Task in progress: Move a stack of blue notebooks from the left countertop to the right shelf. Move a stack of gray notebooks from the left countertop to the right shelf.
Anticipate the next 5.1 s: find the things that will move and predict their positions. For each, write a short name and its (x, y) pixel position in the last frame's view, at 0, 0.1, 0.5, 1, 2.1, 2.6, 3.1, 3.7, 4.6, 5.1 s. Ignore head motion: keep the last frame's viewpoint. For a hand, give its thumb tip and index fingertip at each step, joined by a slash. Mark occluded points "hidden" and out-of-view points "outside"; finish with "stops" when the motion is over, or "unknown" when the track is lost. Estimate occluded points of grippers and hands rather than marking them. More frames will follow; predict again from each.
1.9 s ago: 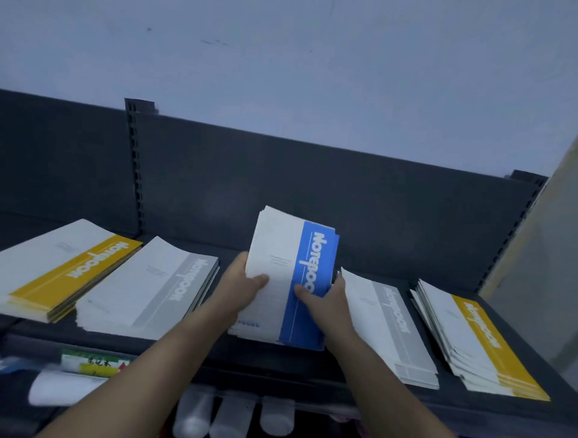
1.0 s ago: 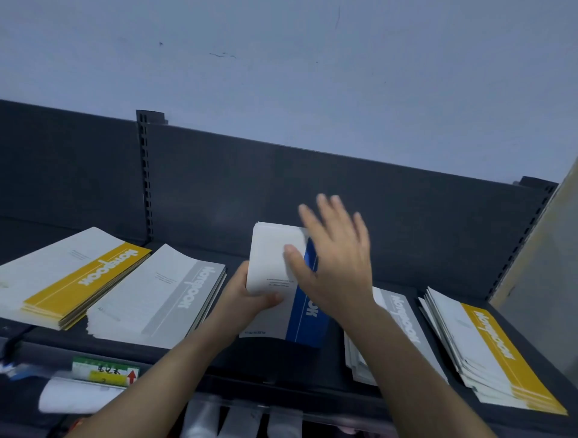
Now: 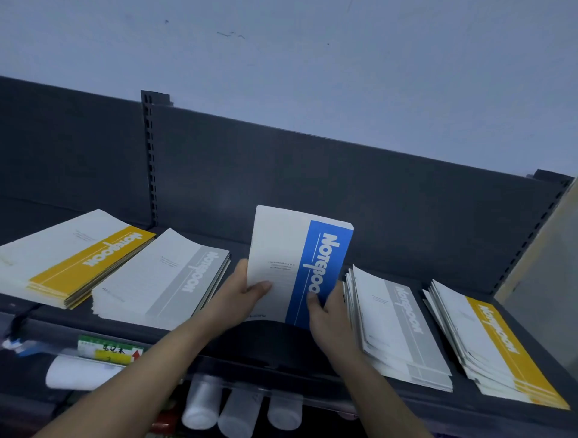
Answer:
stack of blue notebooks: (296, 268) (296, 267) (277, 291) (273, 306) (260, 303) stops
stack of gray notebooks: (394, 325) (394, 325) (394, 325) (394, 325) (384, 328) (409, 274) (409, 288) (402, 289) (401, 282) (380, 301)
left hand: (268, 279)/(265, 264) (267, 283)/(264, 267) (258, 287)/(245, 279) (256, 298)/(242, 290) (382, 310)/(374, 311) (403, 281)/(386, 253) (416, 295)/(378, 253) (415, 290)/(376, 243) (395, 296)/(366, 261) (373, 284)/(357, 280)
right hand: (310, 290)/(313, 278) (309, 293)/(314, 283) (299, 297)/(306, 299) (292, 312)/(305, 312) (395, 322)/(406, 303) (413, 287)/(431, 265) (434, 270)/(460, 238) (432, 238)/(439, 192) (413, 285)/(422, 275) (393, 284)/(399, 295)

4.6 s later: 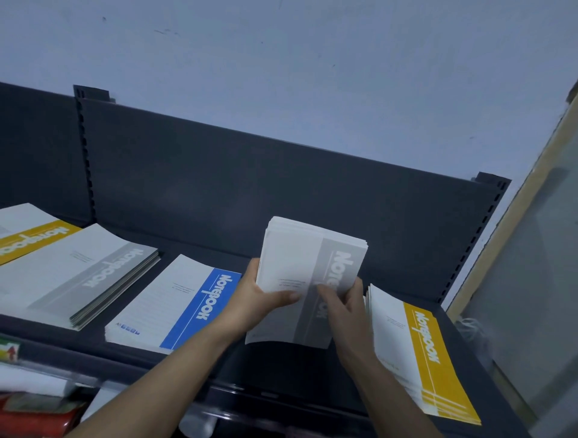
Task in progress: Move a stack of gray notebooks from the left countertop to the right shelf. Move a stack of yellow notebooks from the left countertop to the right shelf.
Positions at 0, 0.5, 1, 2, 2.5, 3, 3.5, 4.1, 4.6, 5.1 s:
stack of gray notebooks: (305, 282) (292, 302) (287, 321) (281, 321) stops
stack of yellow notebooks: (415, 350) (415, 350) (415, 350) (407, 352) (411, 356) (447, 304) (447, 323) (446, 330) (447, 313) (424, 320)
left hand: (299, 297)/(279, 260) (285, 284)/(277, 281) (273, 308)/(258, 293) (389, 329)/(369, 310) (402, 331)/(374, 324) (425, 307)/(417, 275) (455, 329)/(410, 284) (443, 327)/(405, 287) (433, 313)/(414, 290) (407, 323)/(383, 296)
right hand: (319, 285)/(329, 275) (308, 285)/(320, 298) (301, 303)/(310, 322) (399, 327)/(424, 314) (423, 333)/(428, 322) (462, 298)/(465, 298) (478, 314)/(460, 305) (442, 278)/(420, 251) (465, 306)/(473, 302) (443, 334)/(450, 328)

